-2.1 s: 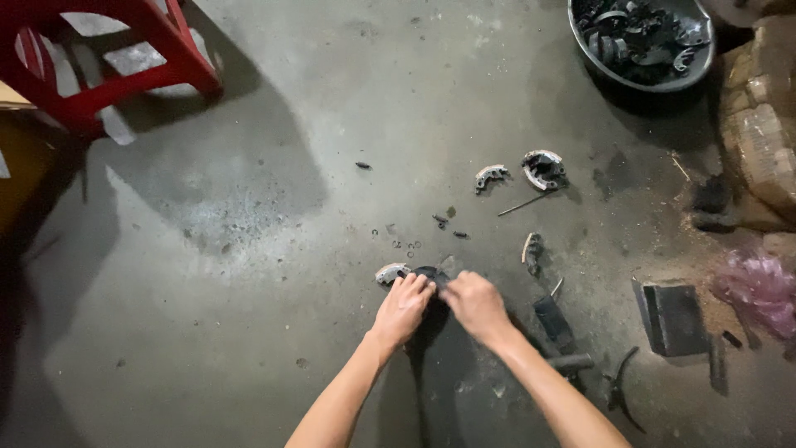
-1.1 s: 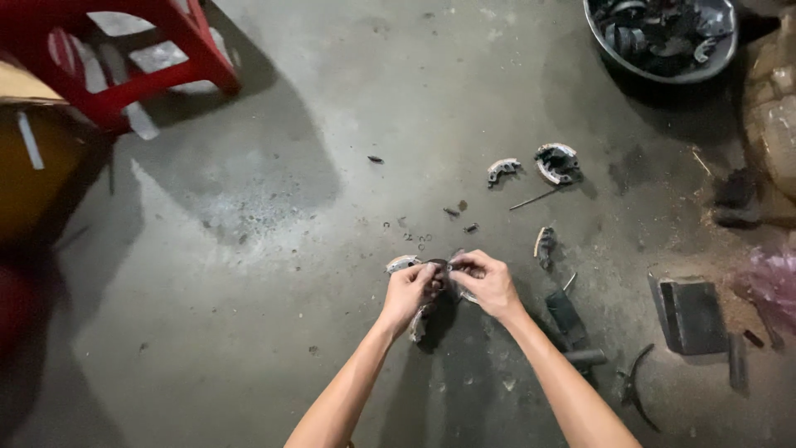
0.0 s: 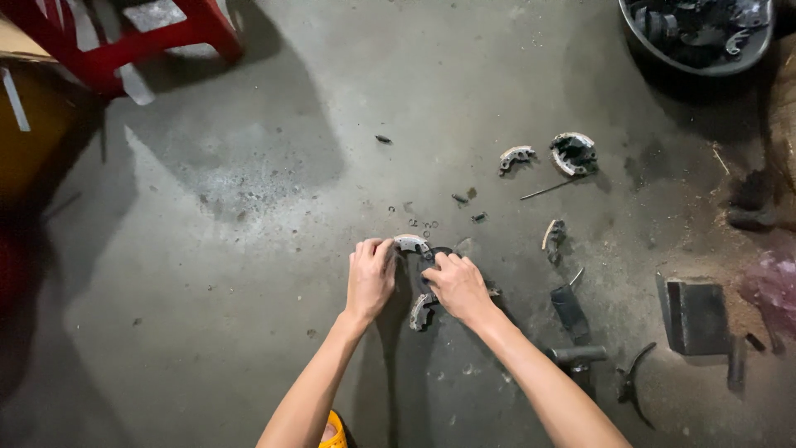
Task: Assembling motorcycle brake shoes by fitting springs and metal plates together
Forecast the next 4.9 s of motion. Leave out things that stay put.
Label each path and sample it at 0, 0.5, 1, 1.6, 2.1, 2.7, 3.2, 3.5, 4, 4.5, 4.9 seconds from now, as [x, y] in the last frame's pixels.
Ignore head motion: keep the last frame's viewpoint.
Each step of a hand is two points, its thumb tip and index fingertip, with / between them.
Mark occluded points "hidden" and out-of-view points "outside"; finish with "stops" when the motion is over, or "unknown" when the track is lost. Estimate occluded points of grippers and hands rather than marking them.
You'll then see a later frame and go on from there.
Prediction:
round metal plate assembly with three curved shoes: [437, 271] [442, 270] [446, 276] [452, 267] [457, 272] [457, 270] [456, 270] [457, 271] [452, 267] [457, 273] [453, 269]
left hand: [393, 261]/[393, 241] [438, 290]/[441, 269] [448, 292]/[444, 258] [453, 282]/[442, 237] [452, 287]/[449, 241] [453, 287]/[444, 242] [453, 286]/[443, 242] [451, 285]/[443, 242] [444, 280]/[438, 241] [451, 285]/[451, 245] [441, 285]/[432, 250]
right hand: [431, 283]/[432, 279] [481, 300]/[498, 269] [486, 263]/[490, 249] [470, 325]/[480, 299] [472, 277]/[473, 255] [475, 268]/[474, 258] [471, 266]/[479, 263] [470, 268]/[474, 262] [493, 268]/[497, 252] [479, 263]/[480, 261] [498, 274]/[504, 262]

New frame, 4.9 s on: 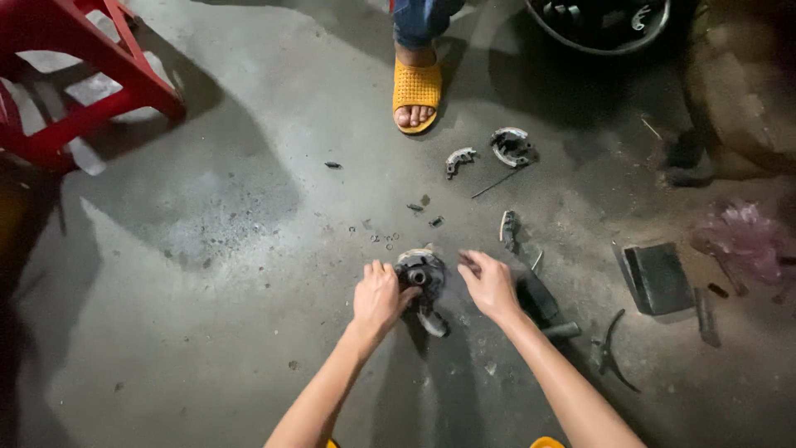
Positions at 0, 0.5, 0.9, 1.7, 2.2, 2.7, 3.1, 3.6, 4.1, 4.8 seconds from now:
round metal plate assembly with three curved shoes: [417, 279] [418, 276] [421, 279] [418, 278] [423, 282] [429, 278] [425, 280] [428, 293] [431, 297] [442, 308]
left hand: [411, 298]/[391, 267] [416, 314]/[409, 253] [422, 313]/[411, 254] [417, 299]/[409, 254] [421, 320]/[414, 256] [418, 281]/[432, 251] [437, 317]/[424, 247] [441, 337]/[421, 256] [436, 336]/[428, 265] [426, 346]/[446, 279]
right hand: [457, 271]/[459, 257] [445, 315]/[449, 298] [437, 277]/[436, 269] [466, 269]/[471, 260] [443, 272]/[445, 267] [444, 266]/[446, 259] [444, 294]/[451, 254] [427, 337]/[429, 267] [437, 329]/[430, 265] [463, 287]/[436, 291]

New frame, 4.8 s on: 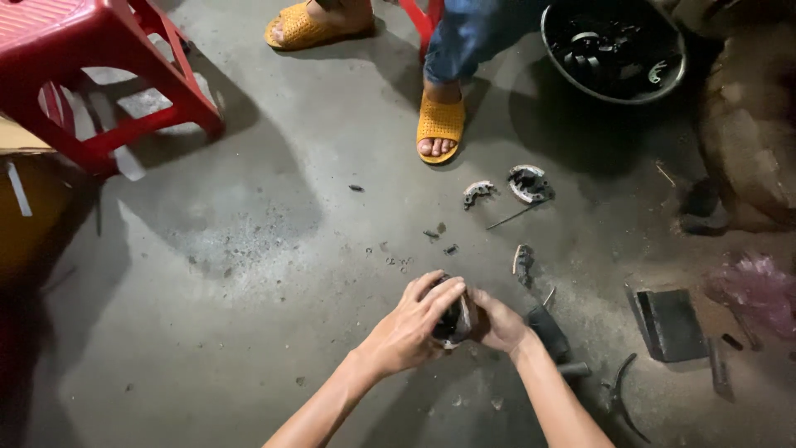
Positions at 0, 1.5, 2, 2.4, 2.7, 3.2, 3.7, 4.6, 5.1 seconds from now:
round metal plate assembly with three curved shoes: [453, 312] [446, 298] [443, 296] [435, 307] [441, 306] [445, 296] [448, 298] [436, 302] [432, 297]
left hand: [436, 349]/[459, 283] [446, 351]/[421, 251] [447, 336]/[439, 258] [433, 339]/[440, 269] [446, 359]/[426, 261] [443, 338]/[441, 255] [455, 338]/[446, 263] [426, 323]/[442, 280] [424, 321]/[410, 277]
right hand: [474, 294]/[448, 297] [442, 327]/[439, 268] [445, 331]/[438, 260] [458, 291]/[434, 266] [452, 314]/[428, 273] [444, 334]/[442, 256] [450, 328]/[444, 263] [464, 267]/[465, 260] [415, 254]/[421, 247]

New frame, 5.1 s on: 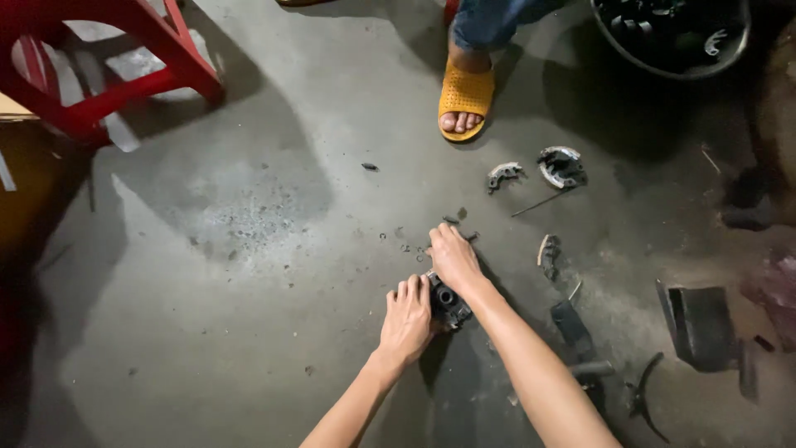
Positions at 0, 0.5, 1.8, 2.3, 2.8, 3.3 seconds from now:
left hand: [435, 324]/[423, 278] [432, 311]/[420, 276] [434, 298]/[428, 274] [433, 283]/[432, 270] [437, 307]/[429, 272] [433, 306]/[430, 276]
right hand: [428, 253]/[435, 246] [450, 275]/[451, 268] [456, 282]/[457, 276] [459, 289]/[459, 287] [465, 265]/[467, 257] [433, 254]/[437, 252]

